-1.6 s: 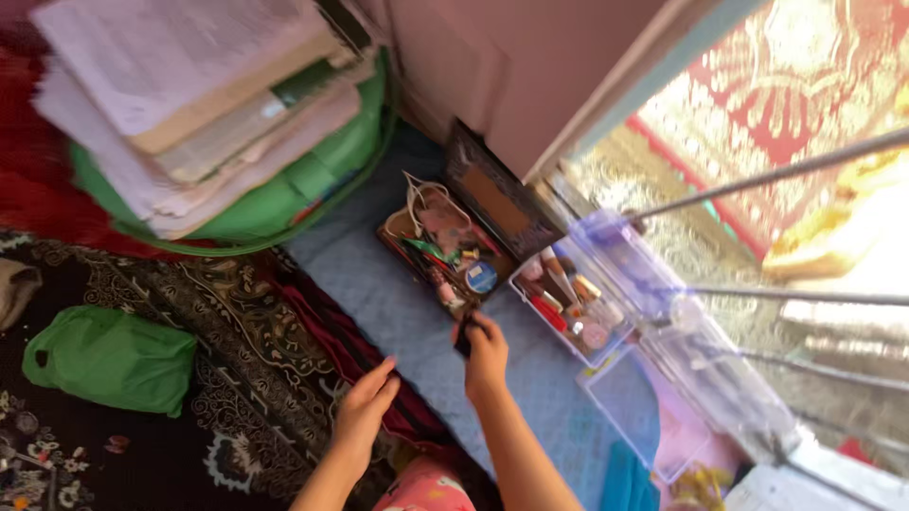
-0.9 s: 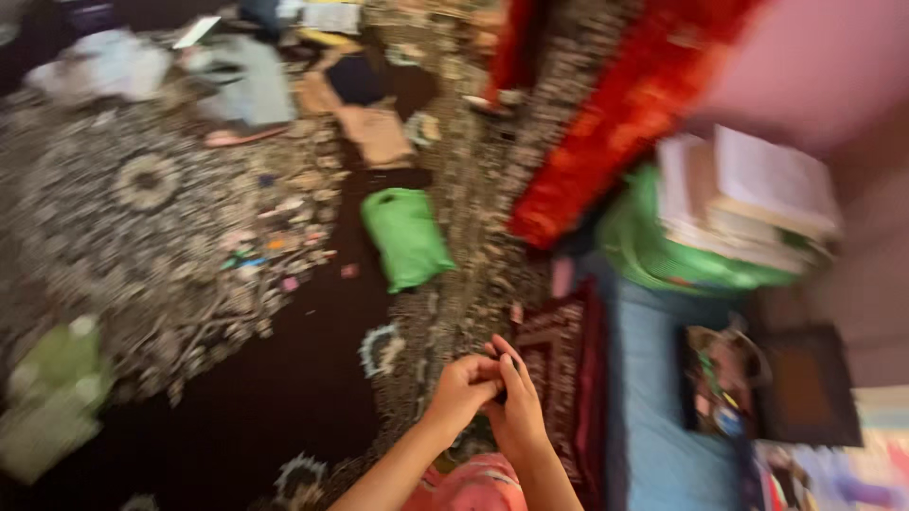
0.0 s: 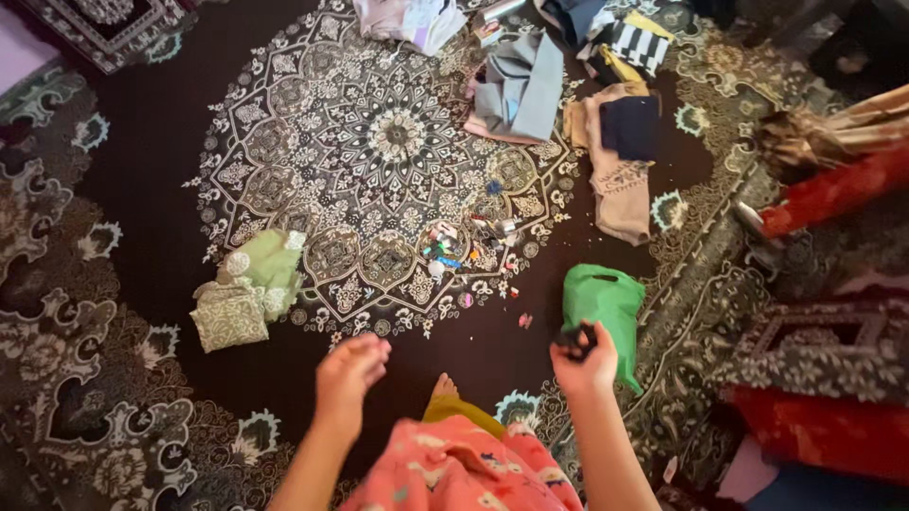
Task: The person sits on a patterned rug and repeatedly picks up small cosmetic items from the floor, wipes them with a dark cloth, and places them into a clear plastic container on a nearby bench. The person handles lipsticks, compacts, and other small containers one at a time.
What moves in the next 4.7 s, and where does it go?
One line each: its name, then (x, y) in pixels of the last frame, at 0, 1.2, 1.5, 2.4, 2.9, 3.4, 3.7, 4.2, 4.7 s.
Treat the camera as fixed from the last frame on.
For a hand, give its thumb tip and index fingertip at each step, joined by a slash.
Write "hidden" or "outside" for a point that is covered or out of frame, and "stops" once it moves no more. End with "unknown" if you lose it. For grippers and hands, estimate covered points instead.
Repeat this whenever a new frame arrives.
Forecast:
dark wiping cloth: (575, 342) (508, 238) (505, 252) (525, 67) (554, 9) outside outside outside outside
lipstick with black base: hidden (504, 211) (498, 240) (512, 79) (526, 40) (597, 5) (587, 19) (588, 23) (572, 32)
left hand: (373, 352)/(373, 341) (450, 202)/(450, 204) (465, 229)/(467, 232) (493, 75)/(503, 81) (504, 11)/(525, 26) (564, 5)/(575, 11) (560, 11)/(575, 32) (568, 13)/(568, 43) (562, 1)/(558, 39)
right hand: (597, 324)/(589, 328) (503, 233)/(503, 237) (497, 245)/(499, 255) (507, 79)/(519, 57) (525, 23)/(540, 4) outside outside outside outside

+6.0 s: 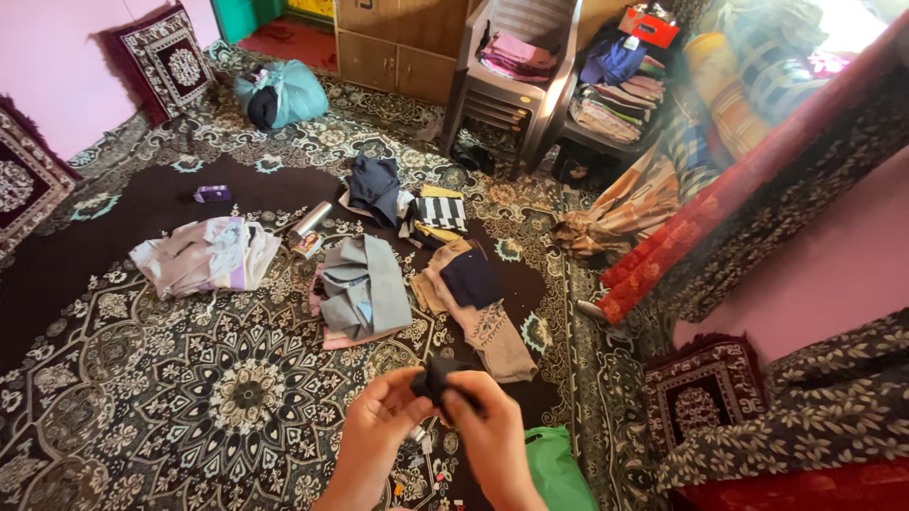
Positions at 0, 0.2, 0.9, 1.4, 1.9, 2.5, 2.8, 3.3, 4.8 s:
dark wiping cloth: (445, 380) (443, 385) (456, 398) (422, 438) outside outside outside outside outside
lipstick with black base: (422, 385) (423, 390) (428, 410) (400, 429) outside outside outside outside outside
left hand: (425, 402)/(421, 374) (423, 400)/(426, 370) (437, 431)/(435, 396) (389, 446)/(398, 429) outside/(410, 509) outside outside outside outside
right hand: (447, 398)/(447, 383) (435, 414)/(439, 397) (457, 387)/(464, 378) (405, 443)/(423, 437) outside outside outside outside outside

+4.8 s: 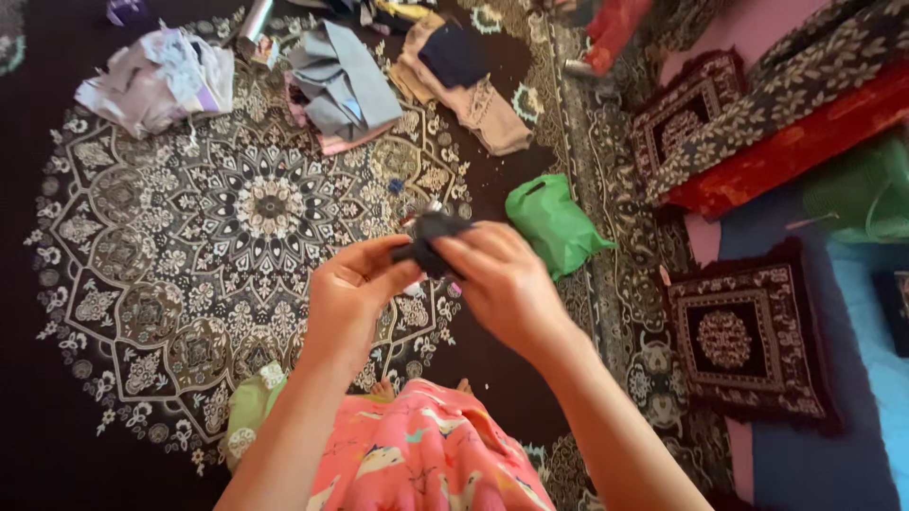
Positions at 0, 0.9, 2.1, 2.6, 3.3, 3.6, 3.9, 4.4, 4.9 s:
dark wiping cloth: (438, 240) (440, 249) (545, 320) (757, 473) outside outside outside outside outside
lipstick with black base: (403, 253) (403, 235) (519, 317) (734, 435) outside outside outside outside hidden
left hand: (408, 266)/(405, 241) (407, 251)/(408, 225) (490, 310)/(504, 294) (712, 447)/(710, 438) outside outside outside outside outside
right hand: (467, 277)/(446, 242) (456, 284)/(446, 230) (568, 295)/(531, 291) (749, 465)/(747, 431) outside outside outside outside outside

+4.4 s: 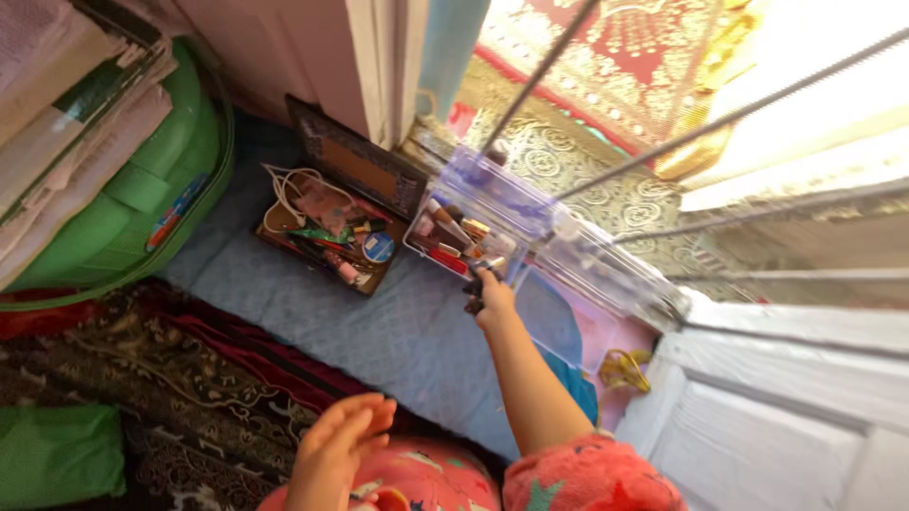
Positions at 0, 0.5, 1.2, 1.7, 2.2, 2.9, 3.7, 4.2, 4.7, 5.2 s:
dark wiping cloth: (474, 292) (429, 349) outside outside outside outside outside hidden hidden hidden
left hand: (363, 413)/(377, 400) (295, 460)/(311, 440) outside outside outside outside outside unknown
right hand: (483, 268)/(485, 274) (427, 319)/(426, 320) outside outside outside outside outside unknown

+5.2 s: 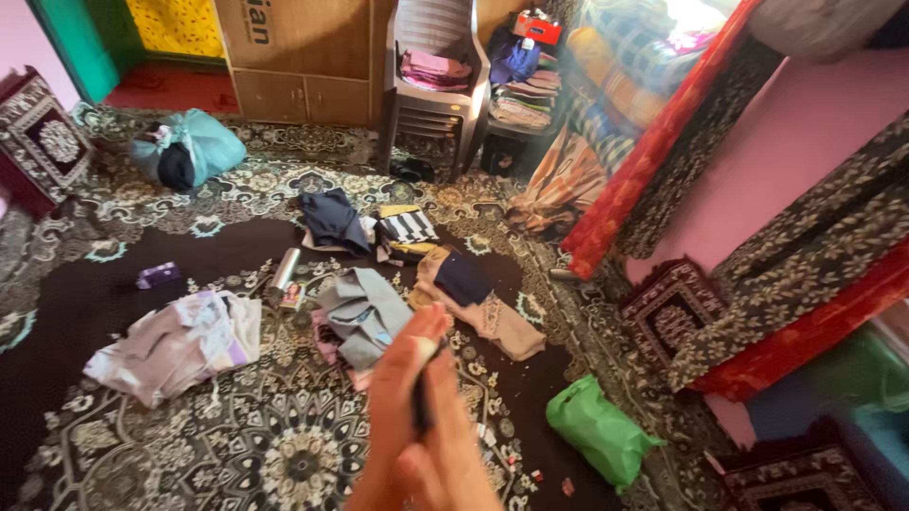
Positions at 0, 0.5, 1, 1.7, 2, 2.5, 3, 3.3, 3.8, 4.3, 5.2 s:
dark wiping cloth: (422, 400) (451, 392) (465, 386) (446, 398) (469, 384) (448, 387) (438, 398) (475, 388) (452, 414) (454, 411) (407, 390)
small round white cosmetic jar: (422, 351) (441, 366) (461, 381) (447, 391) (440, 396) (444, 393) (448, 389) (451, 388) (415, 380) (426, 389) (384, 363)
left hand: (404, 334)/(429, 308) (427, 368)/(444, 340) (458, 412)/(445, 365) (447, 412)/(443, 384) (456, 418)/(448, 382) (448, 415)/(444, 373) (444, 415)/(436, 379) (453, 416)/(430, 373) (427, 394)/(418, 364) (391, 367)/(420, 363) (391, 367)/(399, 356)
right hand: (403, 445)/(437, 364) (443, 424)/(462, 366) (474, 416)/(464, 366) (454, 424)/(450, 403) (464, 408)/(471, 398) (450, 414)/(459, 400) (432, 419)/(442, 408) (485, 378)/(474, 371) (447, 408)/(447, 399) (470, 400)/(469, 389) (576, 374)/(624, 302)

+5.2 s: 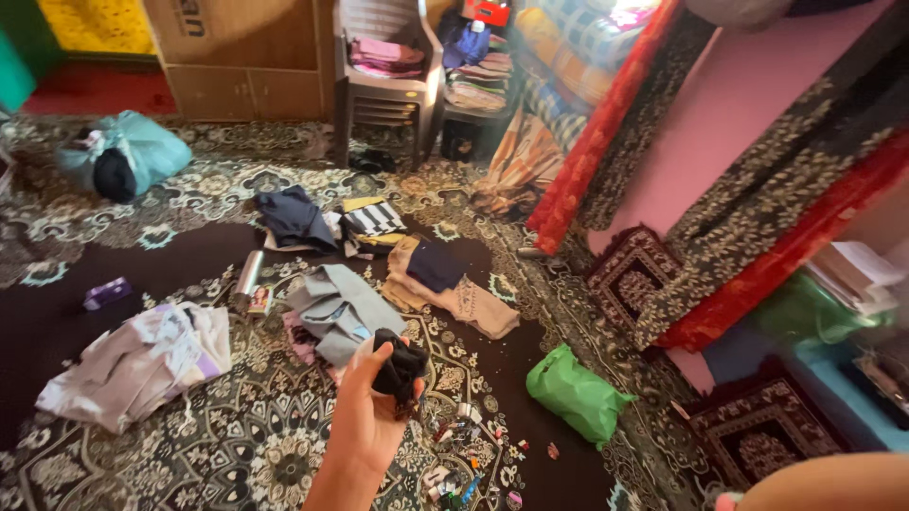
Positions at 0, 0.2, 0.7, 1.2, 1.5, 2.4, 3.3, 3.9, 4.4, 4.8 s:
dark wiping cloth: (399, 366) (405, 371) (401, 374) (395, 380) (411, 380) (507, 403) (884, 507) outside outside outside
small round white cosmetic jar: (368, 352) (367, 354) (364, 358) (361, 363) (392, 375) (488, 412) (768, 478) outside outside outside
left hand: (382, 346)/(387, 335) (390, 351)/(395, 339) (385, 354)/(390, 340) (376, 360)/(385, 350) (369, 356)/(402, 351) (494, 410)/(500, 409) (766, 471)/(755, 452) outside outside outside
right hand: (563, 318)/(599, 248) (579, 305)/(613, 233) (637, 286)/(672, 204) (647, 257)/(685, 173) (443, 418)/(447, 341) (496, 457)/(514, 408) outside/(894, 499) outside outside outside

